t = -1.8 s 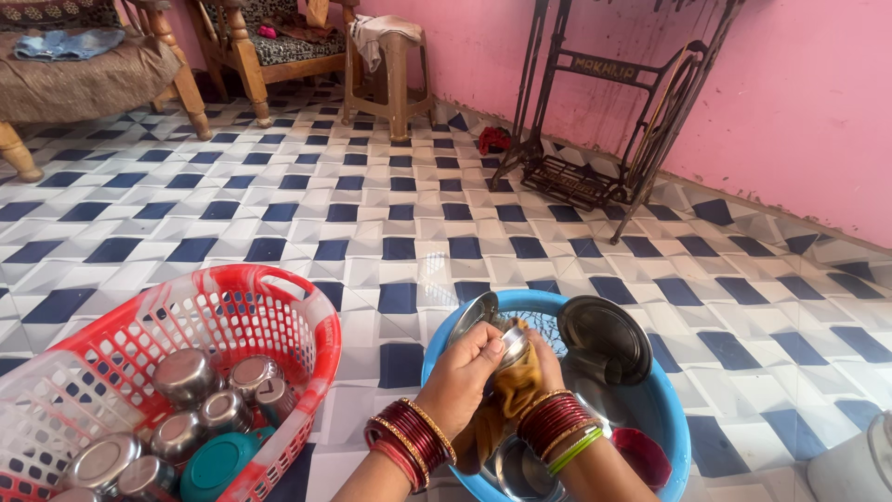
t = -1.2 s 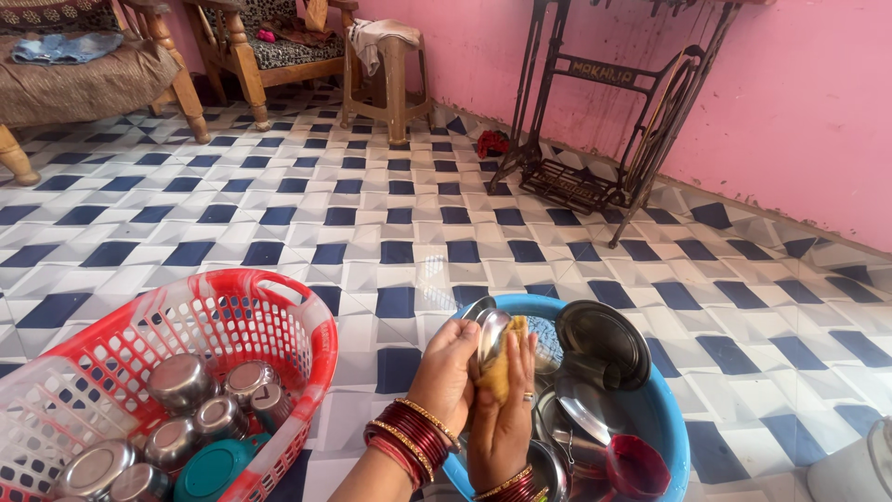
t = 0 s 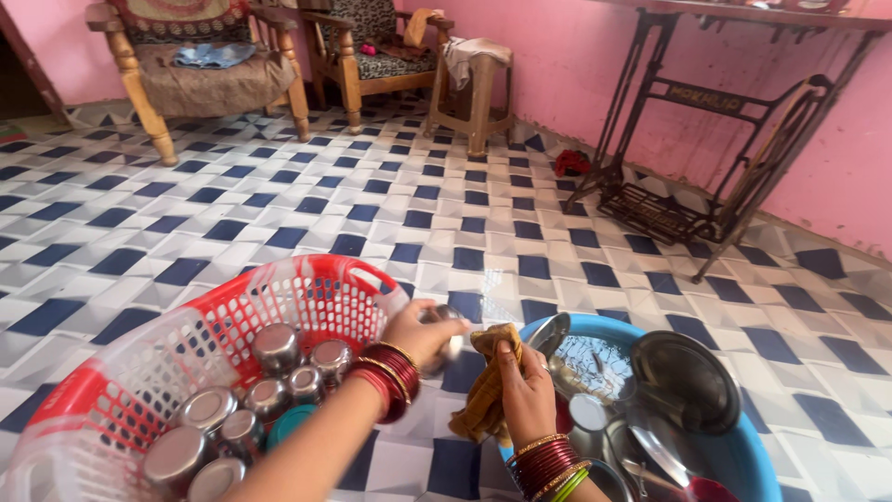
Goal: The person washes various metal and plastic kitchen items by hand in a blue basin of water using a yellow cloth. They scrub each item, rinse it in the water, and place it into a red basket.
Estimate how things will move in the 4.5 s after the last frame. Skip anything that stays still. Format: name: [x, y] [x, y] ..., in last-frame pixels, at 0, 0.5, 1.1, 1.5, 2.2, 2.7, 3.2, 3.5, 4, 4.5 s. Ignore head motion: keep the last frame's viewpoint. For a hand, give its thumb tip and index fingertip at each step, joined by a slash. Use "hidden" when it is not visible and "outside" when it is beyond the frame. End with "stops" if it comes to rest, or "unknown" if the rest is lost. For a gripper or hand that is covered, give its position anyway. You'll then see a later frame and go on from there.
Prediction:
small steel bowl with ringed base: [440, 335] [284, 400] [299, 414] [307, 414] [301, 432] stops
yellow cloth: [488, 379] [391, 385] [367, 390] [367, 390] [372, 409] stops
small red plastic bowl: [560, 416] [560, 416] [560, 416] [560, 416] [560, 416] [560, 416] [547, 404] [551, 416] [608, 367] [579, 389]
left hand: [466, 325]/[443, 311] [300, 419]/[278, 371] [303, 435]/[296, 388] [313, 439]/[303, 384] [499, 422]/[505, 390] [556, 435]/[551, 413] [536, 433]/[537, 407] [556, 429]/[548, 372] [629, 389]/[620, 330] [601, 412]/[586, 363]
right hand: [503, 345]/[496, 340] [375, 370]/[400, 355] [320, 409]/[331, 378] [320, 405]/[330, 376] [507, 425]/[512, 418] [570, 428]/[567, 386] [552, 428]/[549, 422] [556, 400]/[553, 401] [640, 365]/[631, 365] [606, 374]/[598, 375]

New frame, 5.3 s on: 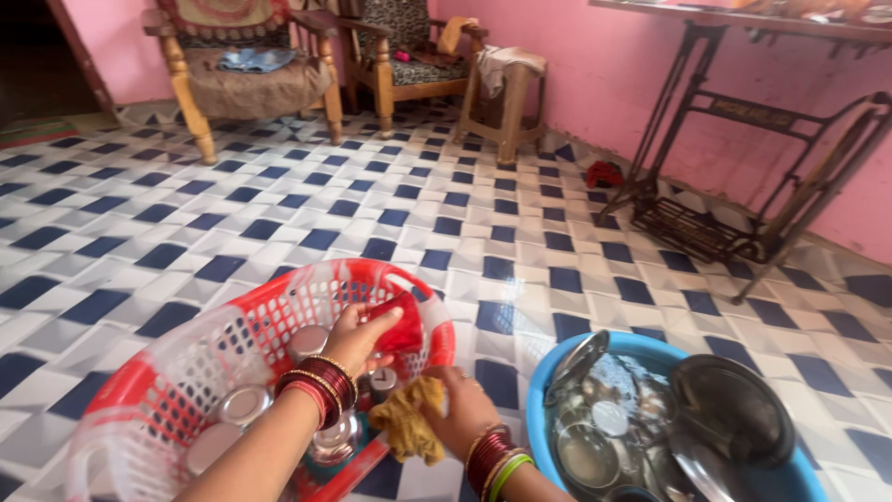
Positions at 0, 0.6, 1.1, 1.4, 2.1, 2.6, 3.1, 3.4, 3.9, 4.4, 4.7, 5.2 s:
yellow cloth: [410, 417] [464, 373] [540, 397] [575, 456] [548, 468] [545, 457] [544, 454] [633, 411] [604, 429] [559, 364] [574, 364] [574, 357]
small red plastic bowl: [396, 323] [395, 343] [536, 388] [589, 410] [591, 402] [586, 397] [584, 395] [577, 403] [573, 392] [555, 407] [574, 408] hidden
left hand: [396, 310]/[380, 307] [388, 318]/[394, 328] [547, 357]/[530, 366] [606, 374]/[586, 384] [607, 368]/[607, 394] [599, 366]/[593, 381] [603, 364]/[595, 380] [594, 358]/[599, 389] [576, 353]/[589, 374] [559, 345]/[566, 374] [571, 339]/[582, 381] [580, 329]/[598, 382]
right hand: [420, 408]/[430, 372] [477, 369]/[494, 341] [584, 365]/[539, 386] [631, 383]/[599, 398] [629, 400]/[591, 420] [615, 390]/[578, 397] [611, 393]/[574, 385] [560, 446]/[587, 403] [629, 411]/[612, 385] [601, 423]/[612, 361] [575, 440]/[597, 358] [589, 426]/[612, 347]

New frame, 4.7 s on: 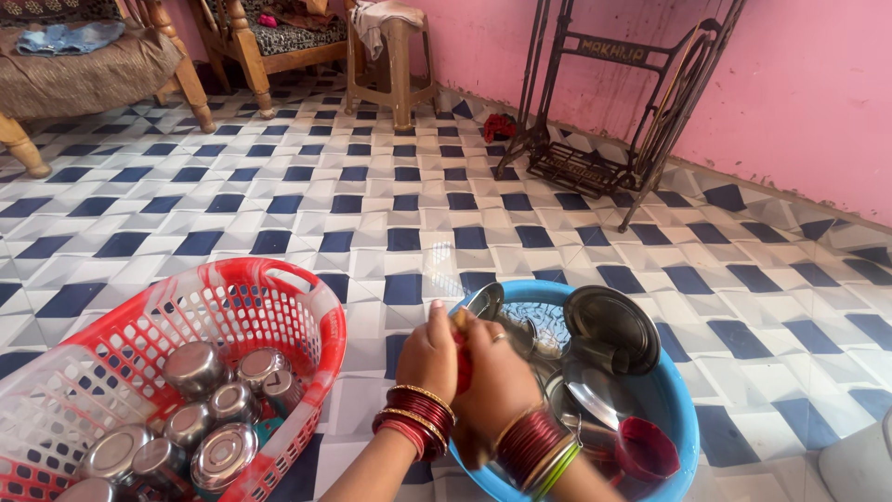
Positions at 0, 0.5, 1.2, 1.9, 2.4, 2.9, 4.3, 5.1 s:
yellow cloth: [463, 323] [459, 317] [464, 317] [465, 444] [457, 455] [451, 398] [320, 409] [301, 428]
small red plastic bowl: [461, 365] hidden hidden [466, 356] [452, 350] [422, 336] [173, 434] outside
left hand: [433, 302]/[456, 340] [435, 292]/[467, 338] [439, 295]/[463, 341] [453, 309]/[456, 370] [495, 360]/[469, 381] [380, 290]/[407, 305] [169, 458]/[174, 407] outside/[127, 483]
right hand: [448, 398]/[463, 316] [456, 383]/[465, 303] [447, 386]/[479, 310] [441, 384]/[461, 337] [449, 390]/[449, 380] [456, 350]/[433, 352] [302, 430]/[293, 405] [277, 445]/[260, 426]

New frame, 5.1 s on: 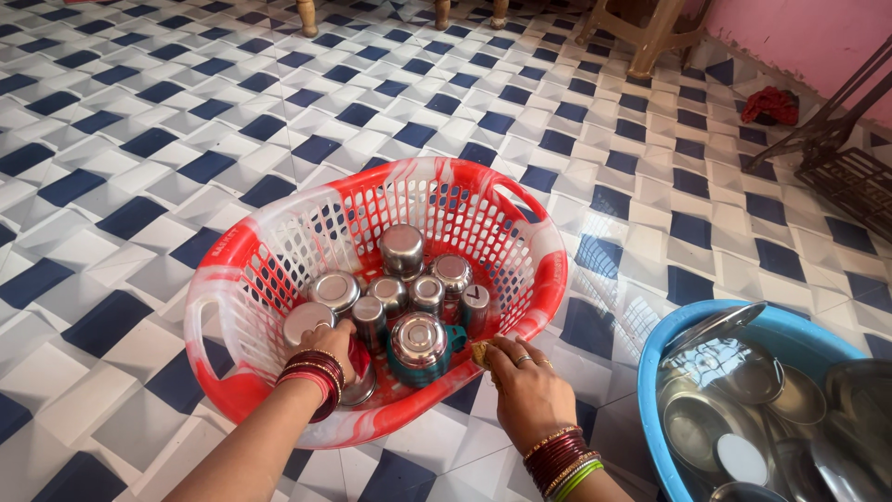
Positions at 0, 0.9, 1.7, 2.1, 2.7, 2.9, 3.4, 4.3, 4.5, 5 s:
yellow cloth: [481, 353] [461, 348] [466, 356] [466, 356] [466, 356] [466, 356] [466, 356] [483, 356] [467, 354] [699, 346]
small red plastic bowl: [357, 357] hidden hidden hidden hidden hidden hidden [337, 355] stops
plain steel bowl: [697, 430] [697, 430] [697, 430] [697, 430] [684, 408] [723, 404] [765, 419] [520, 266] [527, 268] [650, 321]
left hand: [349, 382]/[351, 329] [434, 321]/[438, 294] [690, 434]/[702, 397] [702, 432]/[714, 411] [731, 460]/[733, 376] [788, 469]/[802, 372] outside/[853, 394] [521, 238]/[533, 254] [519, 235]/[540, 257] [701, 289]/[688, 301]
right hand: [499, 375]/[487, 348] [454, 383]/[480, 333] [705, 440]/[724, 408] [730, 497]/[727, 483] [735, 411]/[725, 407] [790, 415]/[775, 411] [841, 438]/[815, 427] [527, 374]/[539, 336] [492, 380]/[491, 347] [764, 363]/[777, 358]

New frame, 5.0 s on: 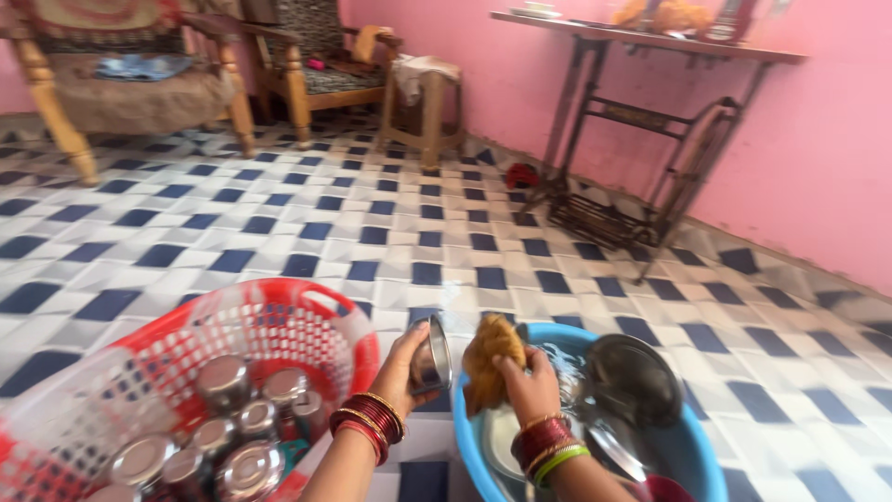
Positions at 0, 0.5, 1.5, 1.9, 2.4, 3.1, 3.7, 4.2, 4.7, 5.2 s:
yellow cloth: [491, 360] [567, 409] [552, 432] hidden hidden [557, 372] [569, 442] [586, 356] [576, 415] [576, 421]
plain steel bowl: [432, 356] [571, 393] [565, 402] [558, 393] [554, 402] [543, 404] [543, 413] [540, 382] [586, 383] [584, 380]
left hand: [423, 323]/[436, 332] [582, 376]/[578, 366] [566, 364]/[565, 375] [558, 368]/[564, 378] [570, 356]/[570, 373] [557, 352]/[557, 370] [542, 362]/[556, 377] [529, 353]/[535, 361] [593, 376]/[605, 379] [599, 394]/[610, 391]
right hand: [499, 357]/[512, 349] [605, 358]/[567, 368] [592, 366]/[548, 385] [579, 388]/[550, 398] [585, 376]/[559, 387] [547, 440]/[552, 392] [559, 430]/[544, 400] [583, 369]/[598, 346] [604, 346]/[586, 339] [603, 356]/[582, 356]

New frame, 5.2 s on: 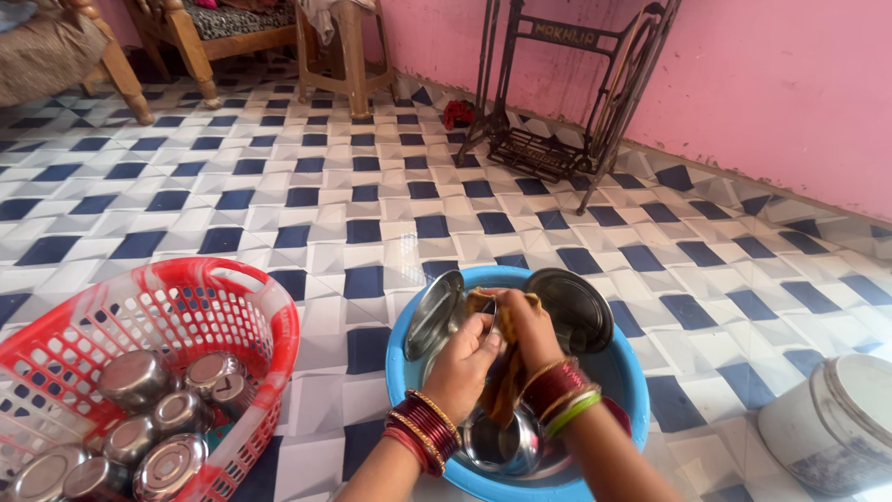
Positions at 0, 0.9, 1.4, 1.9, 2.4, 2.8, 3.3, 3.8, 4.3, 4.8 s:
yellow cloth: [502, 363] [498, 379] [495, 361] [499, 345] [523, 324] [495, 308] [453, 300] [443, 365] [460, 335] hidden
plain steel bowl: [488, 323] [484, 334] [496, 324] [492, 320] [480, 327] [445, 339] [432, 326] [456, 331] [444, 333] [437, 342]
left hand: [501, 335]/[515, 330] [483, 323]/[498, 319] [496, 327]/[508, 329] [491, 335]/[503, 334] [442, 315]/[463, 325] [418, 299]/[452, 320] [420, 284]/[442, 289] [447, 290]/[465, 312] [449, 295]/[459, 314] [444, 309]/[443, 318]
right hand: [508, 296]/[489, 299] [509, 297]/[490, 306] [517, 299]/[493, 299] [518, 332]/[481, 330] [521, 293]/[512, 301] [506, 251]/[504, 246] [451, 317]/[458, 301] [427, 349]/[431, 339] [452, 321]/[446, 318] [401, 390]/[401, 361]

